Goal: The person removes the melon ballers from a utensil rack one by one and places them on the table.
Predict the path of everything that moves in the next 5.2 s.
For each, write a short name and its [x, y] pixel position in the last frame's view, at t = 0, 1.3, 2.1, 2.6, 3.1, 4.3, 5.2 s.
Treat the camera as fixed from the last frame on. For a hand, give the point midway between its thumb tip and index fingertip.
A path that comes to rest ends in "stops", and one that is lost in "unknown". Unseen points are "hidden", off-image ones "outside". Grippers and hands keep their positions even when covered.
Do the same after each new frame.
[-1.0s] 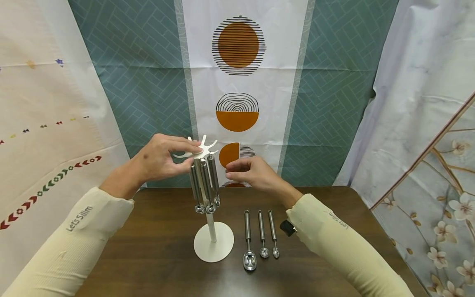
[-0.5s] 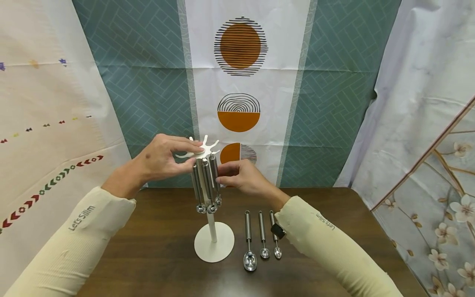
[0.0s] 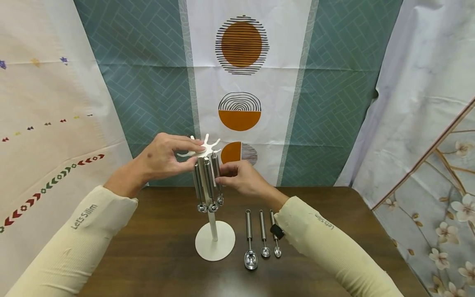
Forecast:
steel melon baller: [217, 177] [233, 178] [256, 187] [265, 190] [274, 195] [288, 204] [288, 214]
right hand: [213, 178] [229, 178] [252, 187] [261, 190] [270, 195] [285, 202] [284, 212]

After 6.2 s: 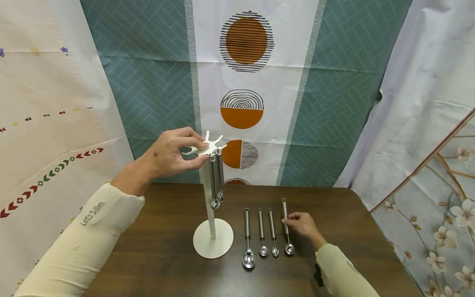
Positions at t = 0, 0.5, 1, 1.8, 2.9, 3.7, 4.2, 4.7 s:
right hand: [283, 222] [282, 225] [281, 228] [282, 228] [262, 193] [231, 182] [217, 179] [219, 176]

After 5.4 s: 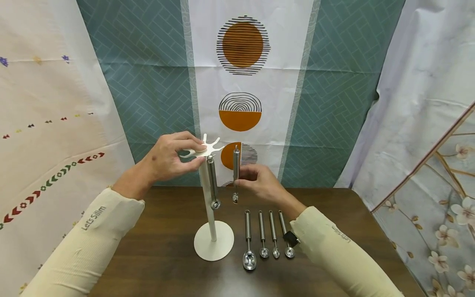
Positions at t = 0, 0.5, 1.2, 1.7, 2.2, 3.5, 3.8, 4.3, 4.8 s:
steel melon baller: [236, 175] [253, 180] [273, 190] [281, 198] [292, 207] [298, 225] [297, 226] stops
right hand: [232, 180] [249, 185] [270, 194] [279, 202] [290, 211] [297, 228] [296, 229] stops

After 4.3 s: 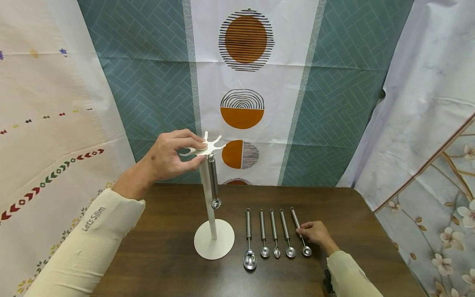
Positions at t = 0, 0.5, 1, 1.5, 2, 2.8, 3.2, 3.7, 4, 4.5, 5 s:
steel melon baller: [214, 181] [214, 181] [214, 181] [214, 181] [214, 181] [214, 181] [219, 179] [229, 176] [246, 184] [273, 189] [286, 193]
right hand: [297, 231] [297, 232] [301, 228] [287, 209] [264, 195] [223, 184] [213, 186] [225, 185] [241, 192] [267, 195] [282, 198]

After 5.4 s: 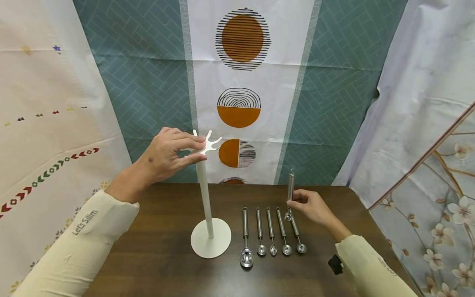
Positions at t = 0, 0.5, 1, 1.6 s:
steel melon baller: [290, 195] [302, 205] [310, 218] [309, 225]
right hand: [286, 202] [298, 210] [308, 222] [308, 228]

